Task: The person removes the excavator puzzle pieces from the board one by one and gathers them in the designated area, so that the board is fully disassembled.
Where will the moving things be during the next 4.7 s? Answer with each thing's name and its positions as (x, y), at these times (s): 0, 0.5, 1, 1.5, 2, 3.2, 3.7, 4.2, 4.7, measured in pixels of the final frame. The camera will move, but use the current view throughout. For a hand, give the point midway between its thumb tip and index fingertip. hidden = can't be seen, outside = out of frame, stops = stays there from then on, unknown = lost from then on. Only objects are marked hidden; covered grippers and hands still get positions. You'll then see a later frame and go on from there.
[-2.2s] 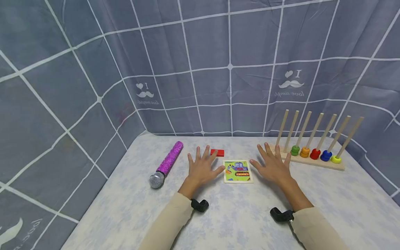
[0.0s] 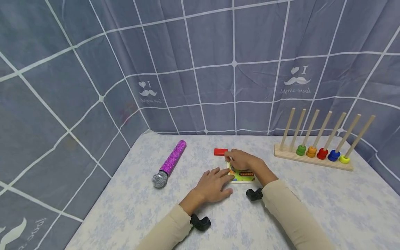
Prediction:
green top-left corner puzzle piece: hidden (233, 164) (233, 161) (268, 163) (272, 168) hidden hidden hidden hidden
right hand: (228, 162) (229, 166) (228, 163) (263, 164) (267, 169) (238, 165) (234, 166) (234, 164) (238, 161)

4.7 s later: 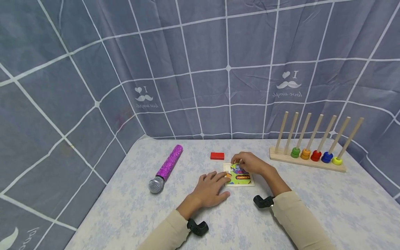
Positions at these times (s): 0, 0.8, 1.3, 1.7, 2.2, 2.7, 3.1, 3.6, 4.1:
green and purple top-edge puzzle piece: (238, 165) (278, 166) (278, 169) stops
right hand: (234, 164) (277, 165) (280, 167) (279, 168) (279, 168) (279, 168) (260, 164) (239, 167) (239, 167)

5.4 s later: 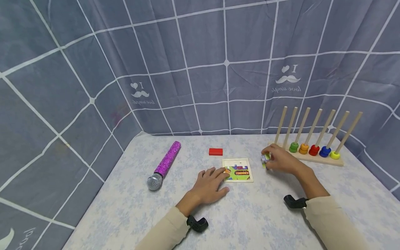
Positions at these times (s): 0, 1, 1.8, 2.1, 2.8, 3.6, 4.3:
green top-right corner puzzle piece: (266, 159) (294, 165) stops
green and orange left-edge puzzle piece: (229, 169) (229, 169) (229, 169) (229, 169) (230, 169) (229, 169) (266, 175)
right hand: (263, 160) (290, 168) (241, 163) (226, 170) (227, 170) (229, 166) (266, 173)

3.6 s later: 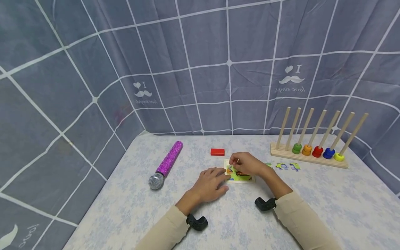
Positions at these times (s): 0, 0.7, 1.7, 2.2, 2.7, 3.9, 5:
green and orange left-edge puzzle piece: (231, 169) (268, 176) (272, 176) stops
purple and red center puzzle piece: (239, 170) (239, 170) (239, 170) (239, 170) (239, 170) (240, 169) (287, 177)
right hand: (231, 166) (268, 174) (272, 180) (266, 172) (235, 168) (238, 165) (283, 172)

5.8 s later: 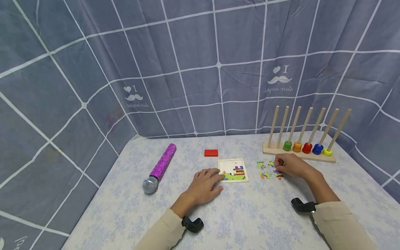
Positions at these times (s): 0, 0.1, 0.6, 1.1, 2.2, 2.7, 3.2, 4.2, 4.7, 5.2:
purple and red right-edge puzzle piece: (239, 169) (239, 169) (239, 169) (238, 168) (289, 172) (292, 172) stops
green and blue corner puzzle piece: (227, 177) (227, 177) (227, 177) (227, 177) (227, 177) (227, 177) (227, 177) (225, 175) (225, 176) (259, 181)
right hand: (275, 169) (274, 168) (246, 167) (235, 170) (287, 166) (291, 169) (291, 169) (223, 177) (223, 173) (258, 175)

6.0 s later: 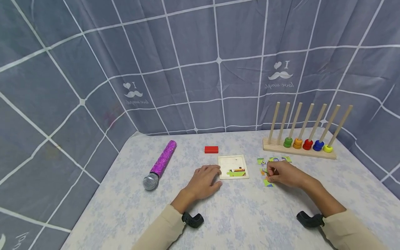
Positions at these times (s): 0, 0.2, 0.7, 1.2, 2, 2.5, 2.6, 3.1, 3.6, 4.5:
lime green bottom-edge puzzle piece: (233, 174) (233, 174) (233, 174) (232, 173) (266, 173) (281, 181) (281, 181) (281, 181) (280, 181) hidden
right hand: (267, 179) (268, 178) (231, 172) (231, 173) (265, 170) (281, 177) (281, 178) (282, 176) (282, 182) (238, 172)

